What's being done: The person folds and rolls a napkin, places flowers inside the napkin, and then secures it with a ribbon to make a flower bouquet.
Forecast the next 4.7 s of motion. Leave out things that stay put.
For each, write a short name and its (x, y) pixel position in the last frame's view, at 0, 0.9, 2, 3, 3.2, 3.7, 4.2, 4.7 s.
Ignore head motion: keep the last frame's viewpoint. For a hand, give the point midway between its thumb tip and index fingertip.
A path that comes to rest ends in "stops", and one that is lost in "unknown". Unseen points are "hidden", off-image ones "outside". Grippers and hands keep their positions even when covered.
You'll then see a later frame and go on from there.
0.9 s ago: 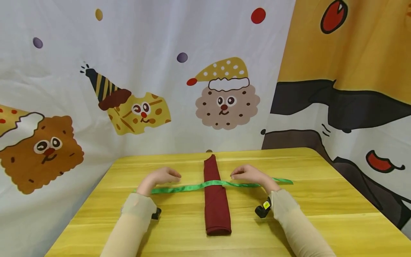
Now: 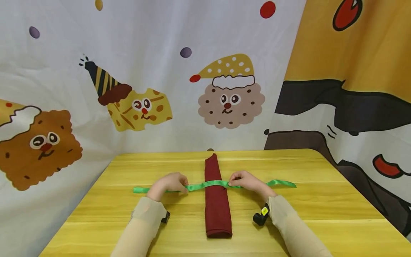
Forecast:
green satin ribbon: (215, 183) (212, 182) (208, 176) (208, 176) (208, 176) (208, 171) (209, 163) (210, 154)
left hand: (189, 191) (169, 184) (158, 180) (155, 175) (154, 176) (154, 171) (157, 164) (162, 154)
right hand: (231, 185) (234, 182) (251, 173) (257, 172) (257, 173) (258, 168) (260, 159) (256, 153)

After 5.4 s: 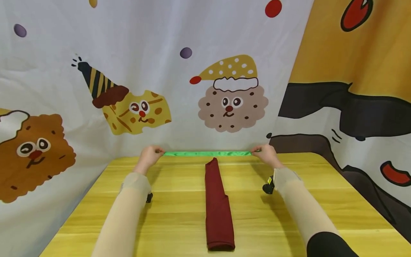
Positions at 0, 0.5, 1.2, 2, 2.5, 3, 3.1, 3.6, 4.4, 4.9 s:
green satin ribbon: (209, 153) (209, 153) (209, 154) (210, 155) (210, 157) (207, 161) (206, 160) (204, 163) (204, 166) (204, 167)
left hand: (164, 153) (166, 151) (167, 154) (168, 155) (168, 156) (168, 162) (168, 163) (167, 167) (165, 169) (165, 171)
right hand: (253, 154) (252, 153) (251, 154) (251, 155) (251, 157) (251, 159) (252, 159) (255, 160) (258, 161) (259, 163)

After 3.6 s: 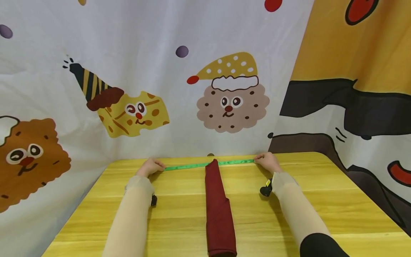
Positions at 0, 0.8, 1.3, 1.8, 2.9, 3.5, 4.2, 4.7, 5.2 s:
green satin ribbon: (204, 165) (204, 168) (204, 169) (203, 172) (204, 179) (204, 181) (204, 184) (204, 186) (204, 190)
left hand: (165, 169) (163, 172) (163, 174) (163, 177) (161, 184) (160, 185) (160, 188) (158, 191) (158, 195)
right hand: (256, 161) (259, 162) (260, 164) (262, 167) (266, 175) (267, 177) (268, 181) (270, 184) (272, 187)

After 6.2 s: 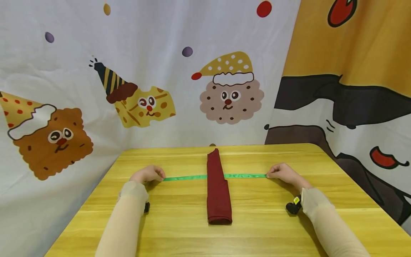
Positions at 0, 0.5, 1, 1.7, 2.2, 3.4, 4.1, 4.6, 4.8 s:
left hand: (164, 181) (163, 180) (156, 179) (154, 171) (173, 165) (211, 168) stops
right hand: (268, 177) (269, 173) (273, 173) (276, 160) (254, 158) (222, 166) (228, 169) stops

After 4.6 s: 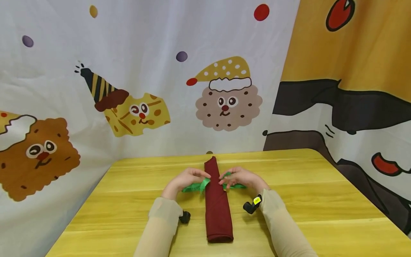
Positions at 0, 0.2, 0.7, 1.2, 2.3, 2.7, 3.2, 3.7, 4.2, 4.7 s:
green satin ribbon: (204, 185) (203, 185) (203, 184) (213, 176) (214, 177) (214, 176) (212, 178) (214, 175) (214, 178) (215, 183)
left hand: (208, 179) (209, 178) (209, 176) (211, 179) (212, 176) (214, 171) (215, 174) (211, 173) (205, 172) (194, 172)
right hand: (223, 180) (223, 179) (224, 180) (215, 180) (215, 177) (215, 174) (215, 173) (218, 170) (227, 161) (237, 161)

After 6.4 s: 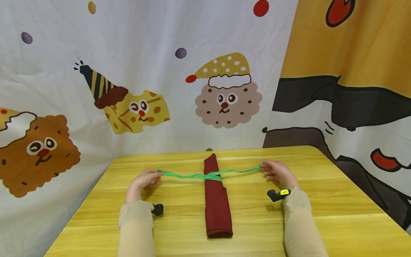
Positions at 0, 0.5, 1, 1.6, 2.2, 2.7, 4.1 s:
left hand: (162, 177) (162, 179) (161, 181) (158, 174) (176, 159) (198, 163) (210, 178)
right hand: (264, 164) (266, 165) (264, 165) (271, 165) (251, 158) (225, 165) (220, 172)

